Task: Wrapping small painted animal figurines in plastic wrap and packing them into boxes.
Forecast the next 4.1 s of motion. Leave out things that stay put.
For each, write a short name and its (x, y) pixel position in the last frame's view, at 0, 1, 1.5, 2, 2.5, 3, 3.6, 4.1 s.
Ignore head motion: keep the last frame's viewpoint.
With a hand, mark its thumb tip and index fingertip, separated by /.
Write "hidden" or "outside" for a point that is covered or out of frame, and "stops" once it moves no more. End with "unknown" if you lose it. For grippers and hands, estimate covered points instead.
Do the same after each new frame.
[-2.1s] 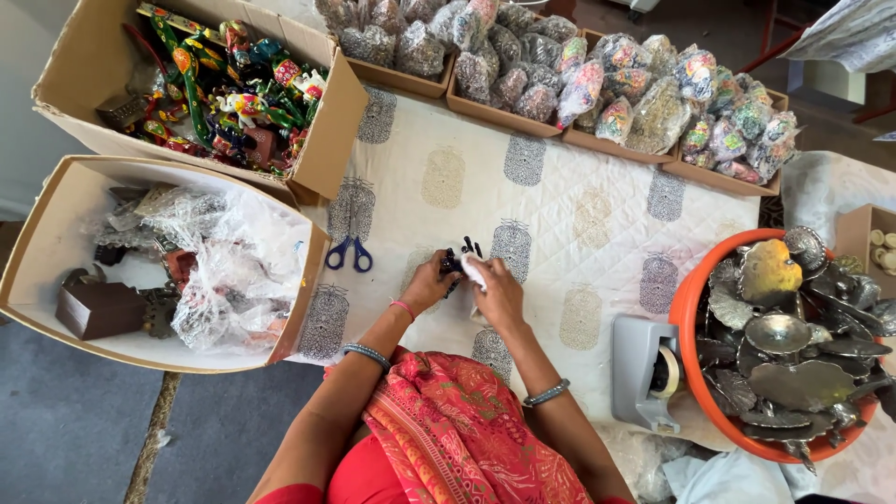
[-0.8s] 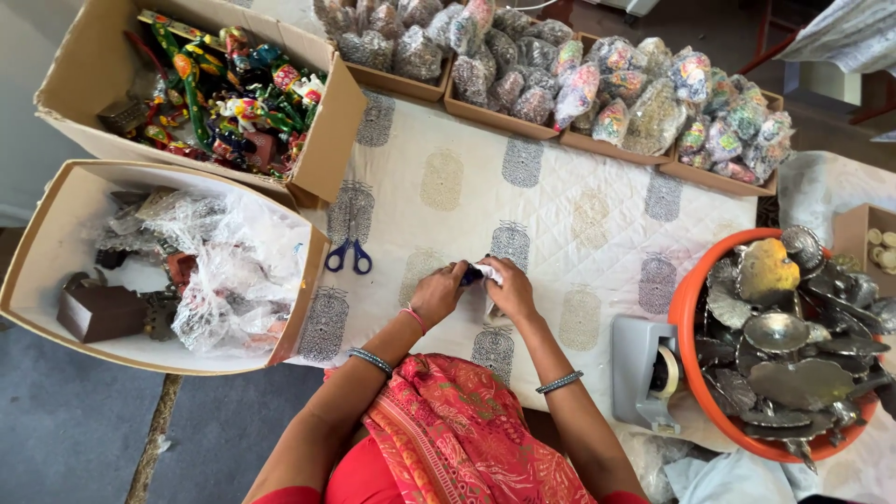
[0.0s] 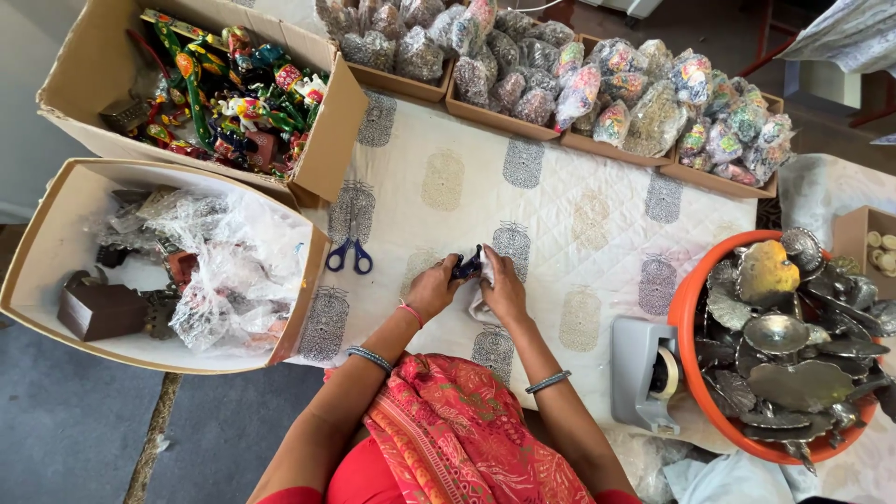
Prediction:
black horse figurine with red saddle: (468, 266) (462, 269) (452, 268) (451, 275) (436, 272) (445, 279) (462, 283) (479, 287)
white wiping cloth: (484, 284) (506, 284) (489, 296) (468, 265) (477, 282) (496, 278) (523, 310) (528, 310)
left hand: (461, 280)/(457, 260) (448, 266)/(463, 253) (450, 273)/(447, 241) (451, 279)/(449, 245) (439, 271)/(449, 256) (436, 268)/(451, 253) (425, 270)/(445, 250) (448, 264)/(446, 256)
right hand: (484, 281)/(490, 245) (506, 289)/(513, 264) (490, 303)/(485, 279) (483, 276)/(459, 260) (474, 299)/(458, 300) (477, 295)/(459, 270) (503, 328)/(494, 312) (505, 325)/(500, 311)

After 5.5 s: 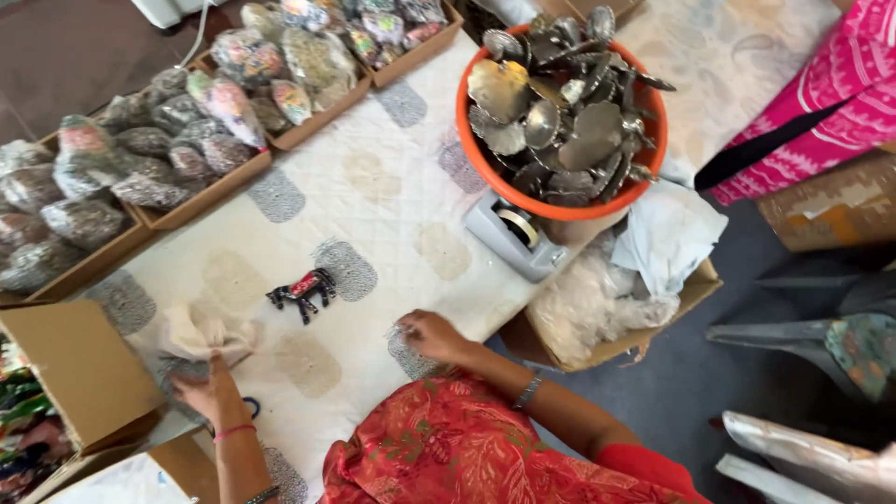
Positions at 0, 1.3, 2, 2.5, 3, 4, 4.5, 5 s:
white wiping cloth: (204, 333) (141, 342) stops
clear plastic wrap piece: hidden hidden hidden (601, 266) (592, 264) (480, 240) (285, 308) (266, 328)
left hand: (223, 350)/(180, 371) (300, 332)/(309, 329) (300, 333)/(308, 330) (293, 331)/(301, 329) (296, 330)/(304, 328) (372, 321)/(362, 296) (322, 326)/(311, 308) (265, 343)/(268, 327)
right hand: (404, 339)/(399, 324) (589, 239)/(595, 229) (503, 311)/(499, 301) (589, 281)/(588, 268) (599, 264)/(610, 253) (496, 215)/(493, 213) (309, 308)/(293, 303) (310, 325)/(302, 308)

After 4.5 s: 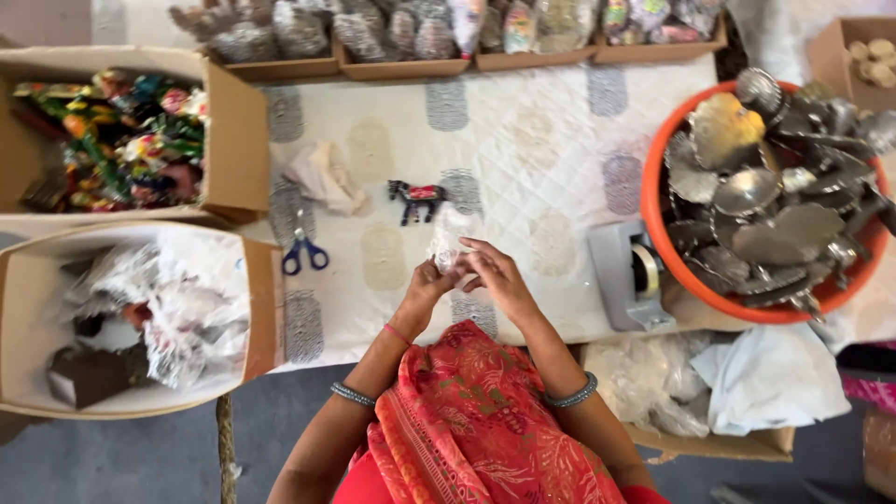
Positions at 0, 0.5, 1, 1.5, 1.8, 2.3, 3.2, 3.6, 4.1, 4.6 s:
clear plastic wrap piece: (449, 239) (419, 239) (421, 247) (407, 251) (405, 253) (440, 250) (443, 254) stops
left hand: (459, 275)/(459, 254) (408, 249)/(417, 239) (385, 241)/(395, 228) (401, 250)/(408, 245) (399, 253)/(406, 242) (399, 273)/(404, 262) (435, 297)/(428, 241) (433, 264)/(429, 243) (429, 263)/(427, 240) (427, 278)/(426, 237)
right hand: (472, 256)/(460, 242) (450, 266)/(456, 249) (485, 255)/(487, 241) (423, 269)/(433, 237) (427, 268)/(429, 257) (501, 228)/(497, 232) (478, 252)/(476, 242) (497, 294)/(492, 294) (483, 292)/(484, 289) (461, 272)/(459, 263)

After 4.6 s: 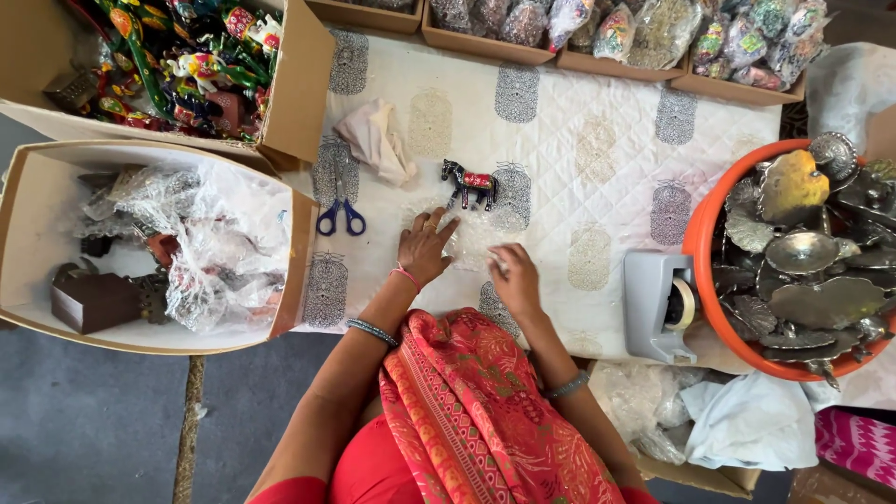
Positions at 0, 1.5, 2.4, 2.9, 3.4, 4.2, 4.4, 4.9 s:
clear plastic wrap piece: (470, 245) (467, 262) (453, 250) (466, 249) (469, 249) (456, 247) stops
left hand: (449, 262)/(456, 221) (441, 243)/(442, 246) (431, 244)/(430, 229) (449, 253)/(455, 238) (442, 246)/(457, 237) (430, 223)/(433, 213) (439, 211)/(427, 191) (434, 220)/(433, 218)
right hand: (487, 263)/(486, 254) (494, 264)/(495, 249) (456, 257)/(471, 232) (455, 266)/(471, 228) (456, 267)/(472, 232) (462, 259)/(468, 232) (461, 263)/(472, 229) (464, 281)/(477, 244)

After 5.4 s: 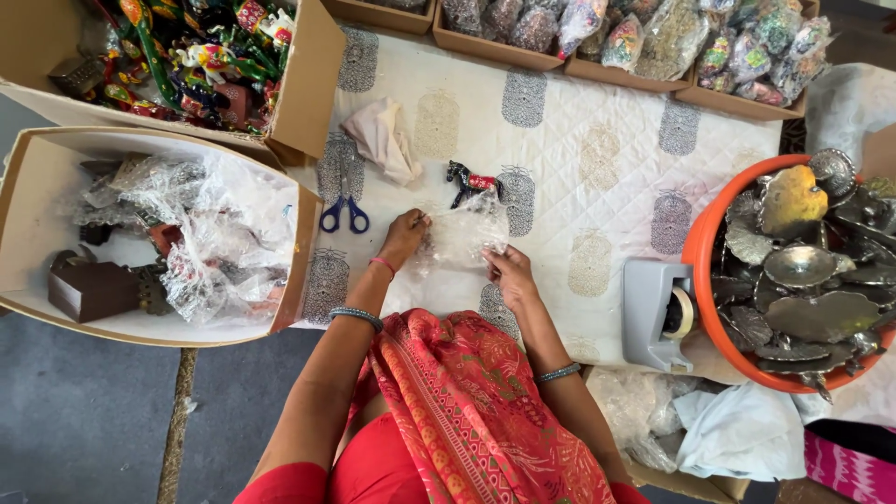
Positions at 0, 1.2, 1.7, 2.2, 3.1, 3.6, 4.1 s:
black horse figurine with red saddle: (477, 185) (477, 185) (477, 185) (477, 185) (476, 178) (541, 200) (490, 228)
clear plastic wrap piece: (461, 239) (462, 246) (449, 244) (461, 237) (457, 233) (480, 234) (452, 233)
left hand: (429, 219)/(426, 226) (426, 218)/(425, 226) (417, 246)/(417, 212) (445, 242)/(454, 216) (453, 272)/(448, 230) (465, 274)/(475, 226) (430, 258)/(422, 216)
right hand: (483, 253)/(486, 251) (498, 277)/(497, 275) (474, 255)/(484, 223) (484, 238)/(502, 215) (485, 196)/(487, 164) (547, 225)/(558, 201) (496, 242)/(499, 218)

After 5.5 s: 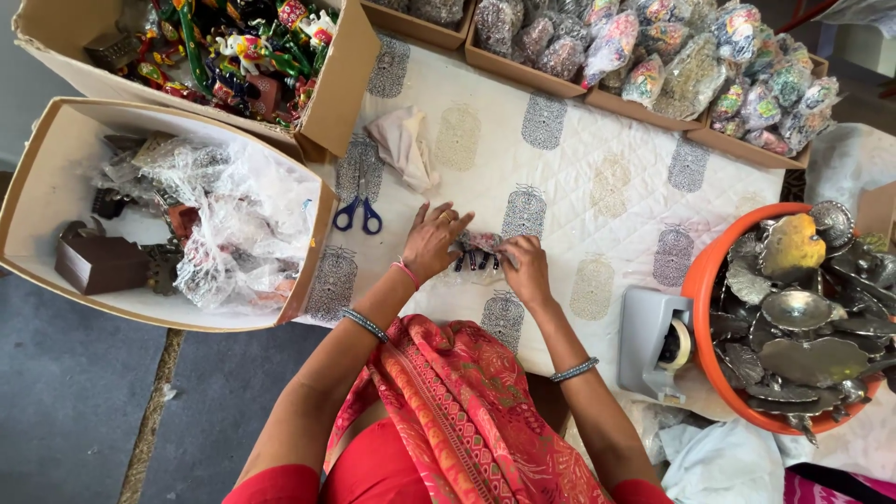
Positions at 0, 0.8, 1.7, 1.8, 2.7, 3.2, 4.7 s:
clear plastic wrap piece: (477, 258) (472, 256) (476, 256) (476, 255) (462, 254) (472, 255) (499, 261)
left hand: (456, 256)/(470, 212) (443, 278)/(458, 256) (455, 259)/(460, 253) (459, 262)/(463, 255) (436, 281)/(420, 267) (470, 254)/(466, 255) (463, 273)/(479, 250)
right hand: (498, 258)/(495, 252) (485, 245)/(497, 223) (481, 251)/(493, 233) (480, 250)/(493, 232) (463, 246)/(475, 240) (476, 253)/(478, 241) (532, 261)/(538, 251)

